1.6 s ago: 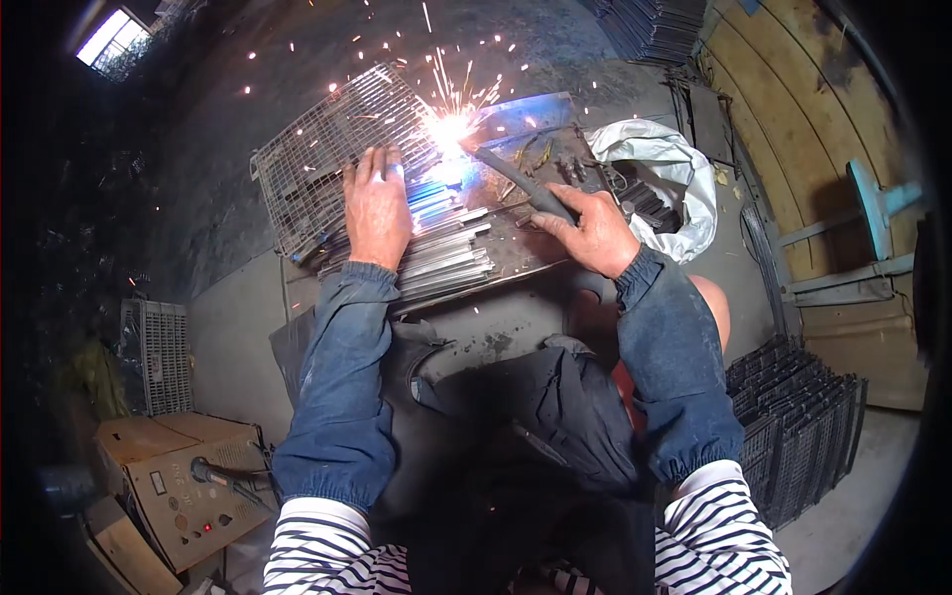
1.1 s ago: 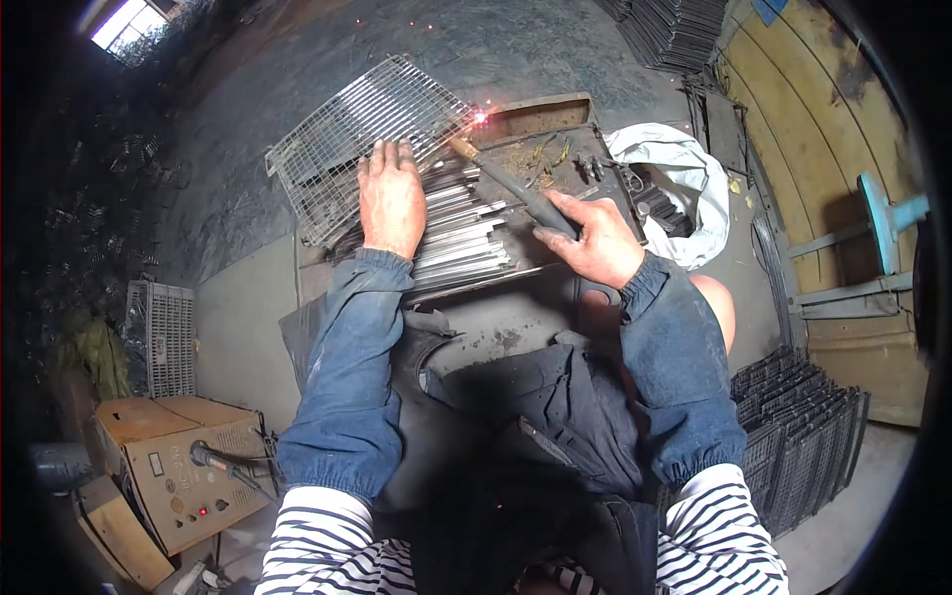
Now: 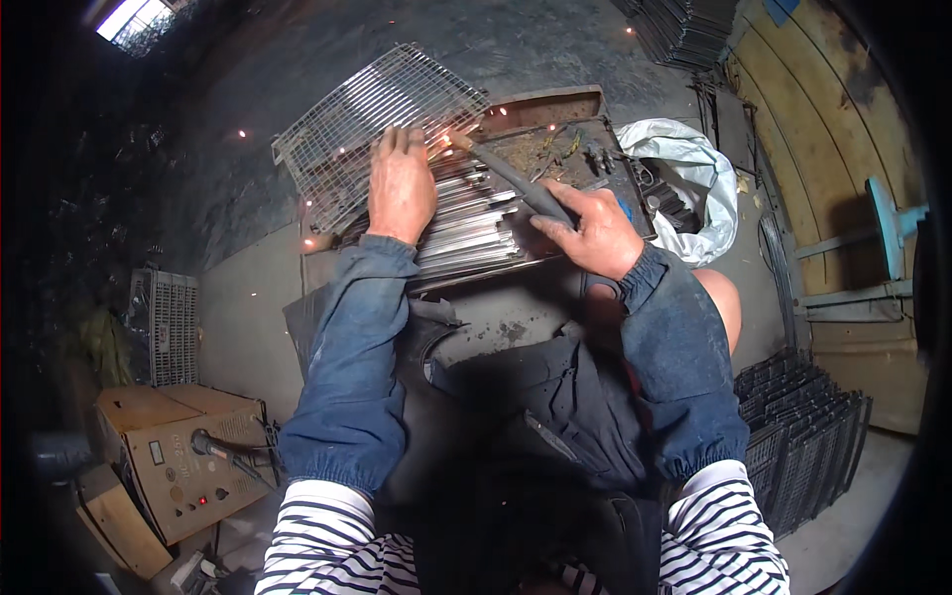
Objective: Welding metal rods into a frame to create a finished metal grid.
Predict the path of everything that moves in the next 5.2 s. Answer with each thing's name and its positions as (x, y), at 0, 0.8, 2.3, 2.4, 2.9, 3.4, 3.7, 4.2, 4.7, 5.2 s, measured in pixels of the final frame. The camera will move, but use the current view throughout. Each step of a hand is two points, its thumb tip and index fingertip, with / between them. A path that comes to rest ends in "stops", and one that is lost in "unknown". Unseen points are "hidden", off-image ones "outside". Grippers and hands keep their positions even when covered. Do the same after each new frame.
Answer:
welding torch: (527, 190) (494, 212) (465, 234) (466, 235) (463, 236) (507, 202) (585, 171) (556, 161) (550, 154) (550, 156)
wire mesh grid panel: (378, 131) (378, 129) (381, 127) (383, 127) (377, 128) (390, 126) (396, 122) (405, 105) stops
metal jig frame: (381, 140) (383, 138) (385, 134) (387, 135) (381, 136) (392, 133) (398, 131) (414, 110) stops
left hand: (422, 162)/(414, 130) (385, 185)/(376, 154) (357, 223)/(349, 193) (360, 226)/(352, 197) (358, 228)/(356, 213) (420, 230)/(403, 194) (425, 157)/(411, 132) (444, 153)/(443, 124) (441, 156)/(439, 124) (439, 170)/(433, 152)
right hand: (541, 225)/(543, 187) (513, 244)/(511, 201) (487, 262)/(481, 228) (486, 262)/(479, 228) (484, 264)/(479, 232) (524, 238)/(523, 195) (594, 213)/(598, 176) (567, 191)/(578, 160) (556, 182)/(567, 161) (556, 178)/(563, 160)

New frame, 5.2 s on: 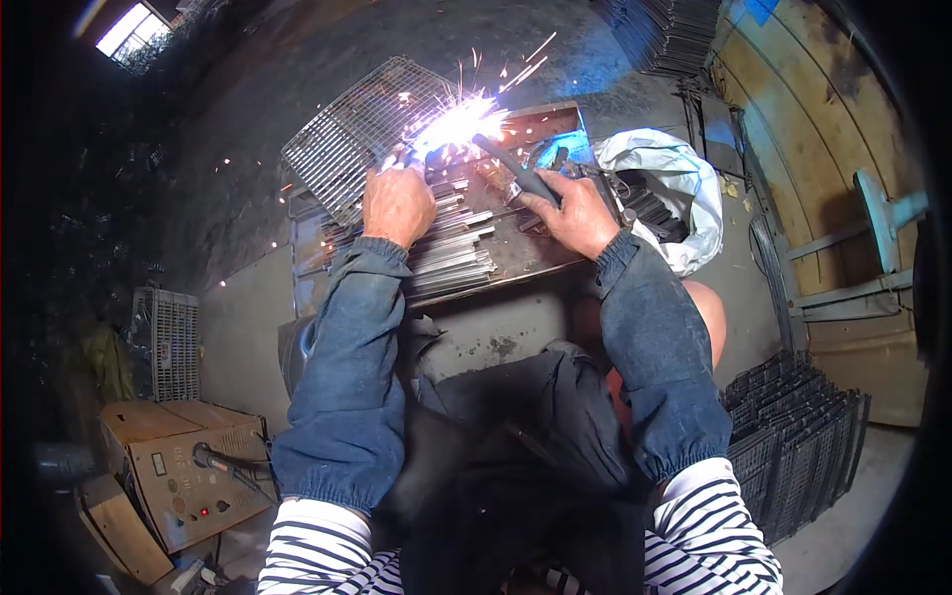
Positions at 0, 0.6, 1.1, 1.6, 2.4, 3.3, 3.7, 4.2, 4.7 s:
welding torch: (521, 176) (496, 198) (496, 198) (494, 198) (459, 228) (461, 228) (460, 227) (466, 222) (532, 190)
wire mesh grid panel: (381, 134) (380, 130) (379, 131) (376, 132) (382, 128) (381, 128) (381, 128) (378, 130) (362, 144)
metal jig frame: (388, 138) (386, 137) (386, 139) (381, 139) (384, 139) (384, 139) (383, 140) (380, 142) (364, 155)
left hand: (417, 194)/(413, 177) (394, 192)/(391, 161) (397, 189)/(392, 159) (393, 196)/(389, 159) (362, 221)/(353, 198) (363, 223)/(357, 201) (361, 220)/(353, 193) (376, 220)/(367, 207) (416, 204)/(408, 160)
right hand: (527, 197)/(534, 178) (507, 227)/(514, 194) (502, 225)/(506, 208) (503, 225)/(507, 198) (476, 254)/(476, 225) (477, 252)/(475, 221) (477, 253)/(476, 222) (482, 248)/(481, 217) (544, 224)/(552, 192)

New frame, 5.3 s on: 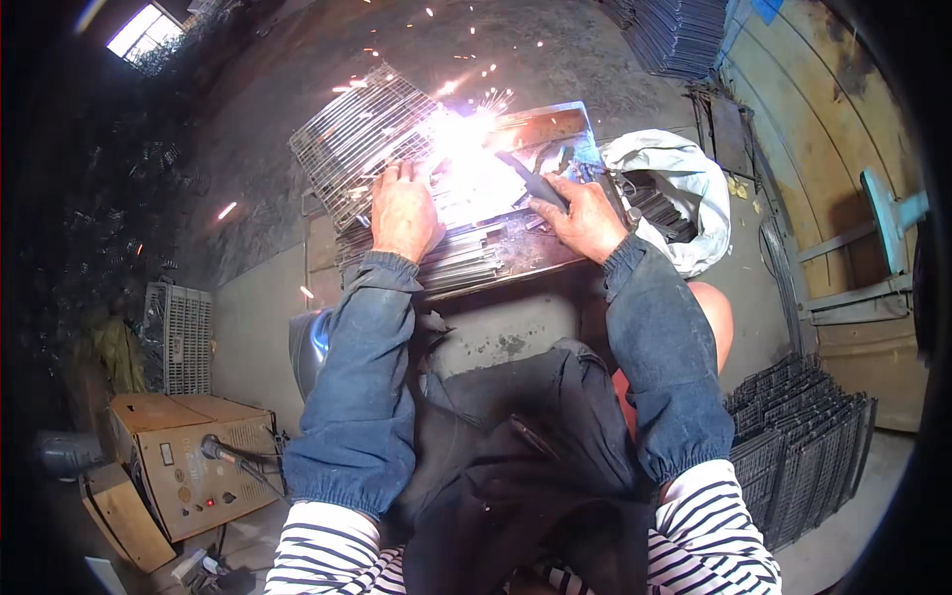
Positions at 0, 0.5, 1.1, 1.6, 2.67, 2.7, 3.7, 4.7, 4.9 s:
welding torch: (533, 180) (534, 178) (541, 236) (576, 203) hidden hidden (628, 202) stops
wire mesh grid panel: (375, 140) (374, 140) (375, 148) (353, 106) (628, 113) (635, 99) (727, 474) hidden hidden
metal jig frame: (378, 149) (377, 149) (373, 156) (359, 176) (359, 176) (359, 176) (384, 150) (363, 149) (366, 145)
left hand: (427, 205)/(421, 166) (426, 194)/(418, 163) (320, 172)/(295, 184) (292, 157)/(300, 155) (523, 290)/(565, 275) (521, 286)/(565, 268) (302, 165)/(294, 163) (327, 180)/(320, 193) (329, 184)/(326, 190)
right hand: (538, 204)/(541, 182) (537, 203)/(545, 180) (549, 248)/(550, 217) (572, 223)/(580, 192) (560, 245)/(613, 167) (553, 236)/(622, 159) (861, 375)/(873, 334) (486, 214)/(481, 212) (492, 211)/(482, 206)

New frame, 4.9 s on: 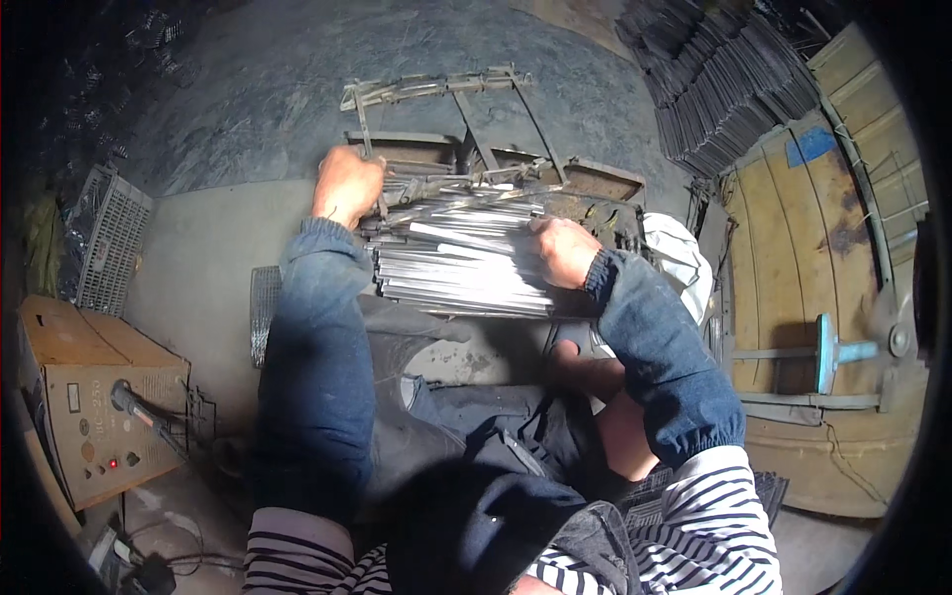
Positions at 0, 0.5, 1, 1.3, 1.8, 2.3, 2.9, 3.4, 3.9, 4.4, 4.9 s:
thin metal rod: (491, 222) (544, 109) (536, 117) (539, 129) (539, 129) (539, 129) (542, 142) (533, 124) stops
thin metal rod: hidden hidden hidden (463, 236) (481, 197) (507, 114) hidden hidden (503, 121) (501, 119) (491, 131)
right hand: (546, 262)/(534, 252) (569, 147)/(562, 134) (554, 156)/(545, 138) (513, 268)/(503, 248) (532, 228)/(516, 213) (514, 132)/(511, 123) (529, 93)/(521, 91) (544, 122)/(533, 99) (507, 130)/(504, 118) (501, 123)/(497, 108) (505, 174)/(514, 169)

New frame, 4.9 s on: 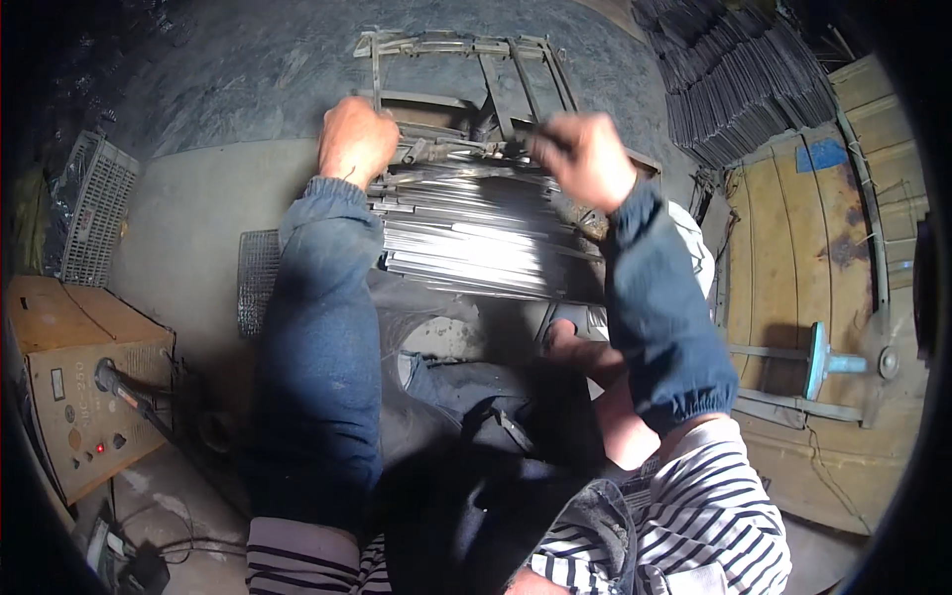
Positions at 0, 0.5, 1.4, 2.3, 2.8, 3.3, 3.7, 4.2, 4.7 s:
thin metal rod: hidden (523, 188) (483, 103) stops
thin metal rod: hidden hidden hidden hidden hidden hidden (487, 198) (460, 135) (429, 106)
right hand: (532, 147)/(540, 142) (542, 228)/(541, 205) (464, 78)/(476, 48) (547, 243)/(527, 219) (555, 245)/(537, 225) (554, 249)/(539, 221) (564, 252)/(547, 223) (532, 194)/(510, 162) (420, 107)/(425, 81)

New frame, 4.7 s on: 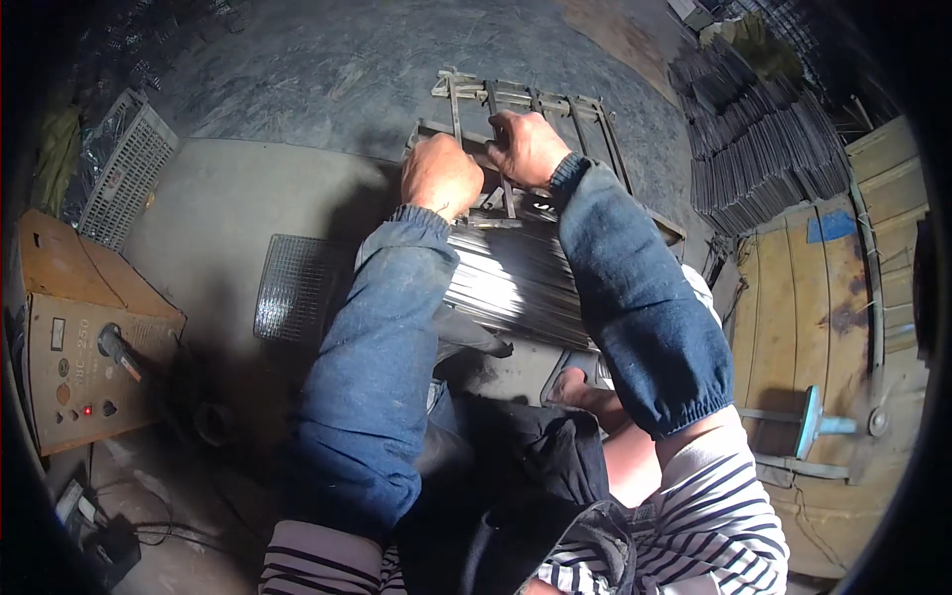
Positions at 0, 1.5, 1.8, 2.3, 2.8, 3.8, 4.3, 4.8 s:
welding torch: hidden hidden hidden hidden hidden (715, 310) (654, 300) (652, 297)
metal jig frame: (533, 149) (523, 157) stops
wire mesh grid panel: (299, 289) (203, 252) (569, 81) (565, 154) (566, 153) (588, 176) (596, 182) (596, 181)
left hand: (469, 160)/(451, 162) (184, 297)/(190, 299) (373, 121)/(376, 104) (465, 174)/(449, 181) (453, 168)/(437, 152) (552, 217)/(568, 190) stops
right hand: (486, 149)/(493, 126) (602, 316)/(606, 289) (652, 203)/(662, 164) (617, 211)/(635, 192) (613, 221)/(632, 197) (705, 340)/(715, 322) (652, 331)/(661, 308) (646, 323)/(656, 305)

